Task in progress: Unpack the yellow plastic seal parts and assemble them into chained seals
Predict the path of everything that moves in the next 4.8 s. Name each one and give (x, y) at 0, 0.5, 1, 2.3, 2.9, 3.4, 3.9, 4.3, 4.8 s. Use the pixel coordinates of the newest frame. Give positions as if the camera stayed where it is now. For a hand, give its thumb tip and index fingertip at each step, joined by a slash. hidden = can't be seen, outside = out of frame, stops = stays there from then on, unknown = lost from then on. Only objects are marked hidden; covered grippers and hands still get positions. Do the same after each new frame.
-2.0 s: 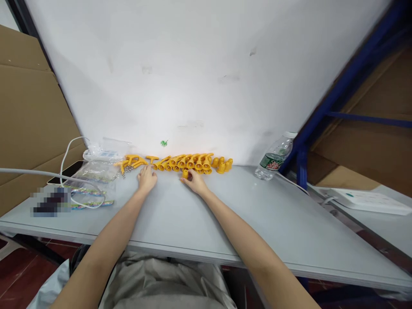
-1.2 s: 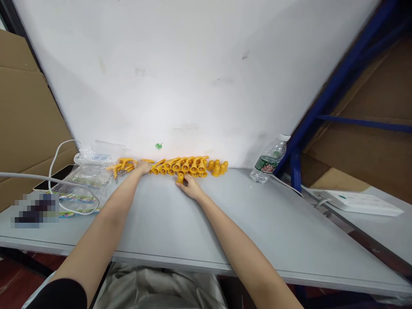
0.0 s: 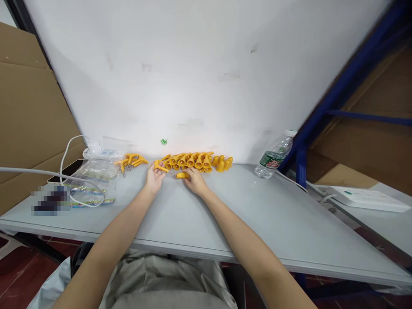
yellow T-shaped plastic handle: (159, 167) (167, 163) (168, 167) (169, 167) (169, 167) (169, 166) (169, 166) (170, 167) (192, 150)
yellow plastic sleeve: (182, 175) (184, 168) (183, 168) (183, 168) (184, 168) (184, 163) (184, 164) (184, 165) (197, 155)
left hand: (154, 163)/(155, 160) (165, 162)/(164, 157) (167, 170)/(169, 162) (166, 168)/(170, 164) (168, 168)/(171, 164) (170, 166)/(170, 164) stops
right hand: (186, 178)/(181, 172) (184, 172)/(183, 164) (185, 171)/(187, 164) (188, 164)/(190, 170) (188, 164)/(190, 169) (187, 165)/(187, 159) (187, 167)/(186, 160) (187, 167)/(187, 161) (191, 157)/(197, 152)

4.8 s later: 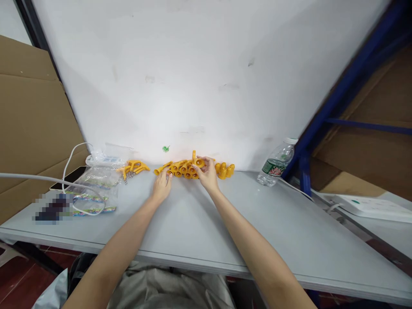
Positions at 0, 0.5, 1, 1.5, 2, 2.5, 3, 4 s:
yellow T-shaped plastic handle: (194, 158) (173, 153) (176, 157) (179, 161) stops
yellow plastic sleeve: (200, 162) (168, 160) (171, 164) (170, 166) stops
left hand: (171, 174)/(170, 169) (156, 170)/(160, 172) (159, 171)/(161, 172) (160, 172)/(162, 171) (161, 172)/(163, 172) (162, 173)/(164, 173) (163, 173)/(165, 173) (166, 175)/(168, 176)
right hand: (193, 164)/(199, 159) (170, 166)/(164, 162) (168, 169)/(166, 166) (168, 170)/(170, 165) (206, 155)/(203, 153) (215, 168)/(210, 165) (216, 170)/(213, 168) (196, 185)/(201, 185)

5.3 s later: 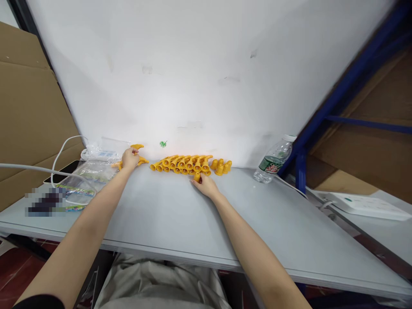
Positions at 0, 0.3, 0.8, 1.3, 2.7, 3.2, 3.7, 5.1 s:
yellow plastic sleeve: (197, 177) (197, 177) (197, 177) (197, 177) (198, 177) (196, 178) (182, 176) (181, 175)
yellow T-shaped plastic handle: (136, 148) (134, 148) (143, 156) (137, 148) (115, 152) (145, 160) (155, 166) (166, 175)
left hand: (136, 155)/(137, 152) (135, 154)/(133, 149) (137, 163)/(143, 157) (134, 152)/(136, 147) (122, 154)/(123, 154) (138, 157)/(147, 155) (148, 162)/(156, 159) (169, 177)/(170, 170)
right hand: (192, 181)/(197, 182) (192, 181)/(197, 182) (192, 181)/(197, 182) (192, 181)/(196, 181) (193, 180)/(197, 181) (191, 182)/(196, 179) (184, 182)/(182, 173) (186, 173)/(189, 171)

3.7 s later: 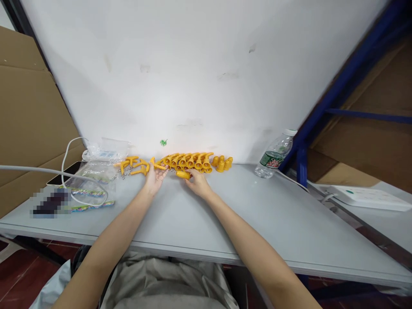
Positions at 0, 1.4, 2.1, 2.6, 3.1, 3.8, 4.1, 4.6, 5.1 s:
yellow plastic sleeve: (183, 174) (183, 173) (185, 169) (186, 168) (185, 168) (183, 168) (183, 168) (183, 169) (193, 163)
yellow T-shaped plastic handle: (156, 165) (168, 174) (169, 169) (170, 168) (169, 169) (168, 169) (168, 169) (168, 169) (177, 160)
left hand: (149, 161)/(157, 158) (170, 175)/(172, 168) (170, 172)/(171, 168) (170, 171)/(171, 167) (173, 171)/(172, 167) (172, 171)/(171, 167) (171, 171)/(170, 167) (171, 172)/(169, 166) (173, 173)/(171, 162)
right hand: (186, 179)/(183, 171) (187, 171)/(190, 169) (189, 165)/(189, 173) (192, 161)/(190, 175) (189, 163)/(190, 173) (187, 168)/(186, 164) (186, 167)/(185, 165) (186, 166)/(187, 170) (197, 158)/(200, 163)

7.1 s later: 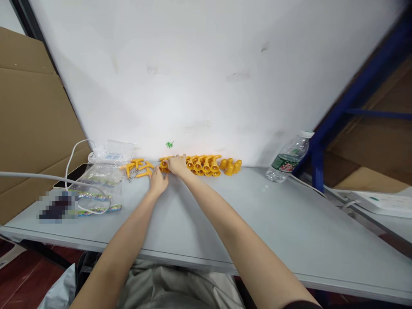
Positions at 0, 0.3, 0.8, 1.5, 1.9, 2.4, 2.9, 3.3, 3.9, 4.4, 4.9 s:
yellow plastic sleeve: hidden hidden (229, 171) (229, 173) (228, 174) (229, 166) (192, 175) stops
yellow T-shaped plastic handle: (147, 173) (147, 173) (147, 173) (147, 173) (146, 172) (146, 161) (160, 167) (163, 167) (176, 170) stops
left hand: (166, 176)/(160, 166) (165, 175)/(161, 164) (166, 176)/(163, 165) (166, 177)/(164, 166) (147, 177)/(146, 167) (147, 166)/(146, 163) (165, 167)/(163, 166) (166, 167)/(165, 166) (177, 176)/(176, 162) (171, 176)/(174, 170) (172, 176)/(175, 170)
right hand: (166, 160)/(167, 163) (195, 155)/(194, 148) (227, 175)/(229, 167) (226, 176)/(229, 172) (224, 176)/(227, 174) (225, 169)/(227, 163) (195, 179)/(192, 168) (195, 178)/(194, 167) (195, 175)/(197, 167) (196, 175)/(196, 177) (197, 175)/(196, 173)

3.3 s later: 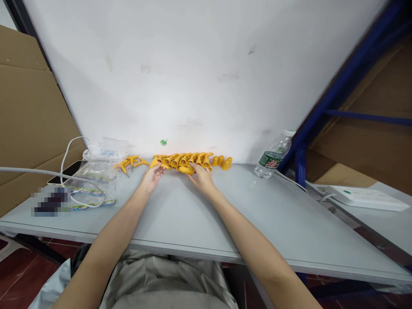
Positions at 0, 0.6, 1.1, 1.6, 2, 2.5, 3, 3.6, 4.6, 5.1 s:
yellow T-shaped plastic handle: (156, 163) (168, 166) (167, 169) (168, 169) stops
left hand: (160, 164)/(159, 163) (170, 172)/(169, 159) (165, 172)/(168, 166) (165, 172)/(168, 167) (167, 172)/(170, 167) (168, 171)/(170, 166) (171, 170)/(170, 166) (170, 169)/(170, 167) (172, 170)/(172, 167) (174, 172)/(172, 167)
right hand: (188, 174)/(187, 163) (187, 171)/(189, 163) (188, 170)/(188, 173) (188, 170)/(188, 169) (191, 162)/(190, 173) (188, 165)/(188, 171) (189, 170)/(186, 160) (187, 167)/(186, 165) (189, 160)/(193, 175) (190, 161)/(193, 172)

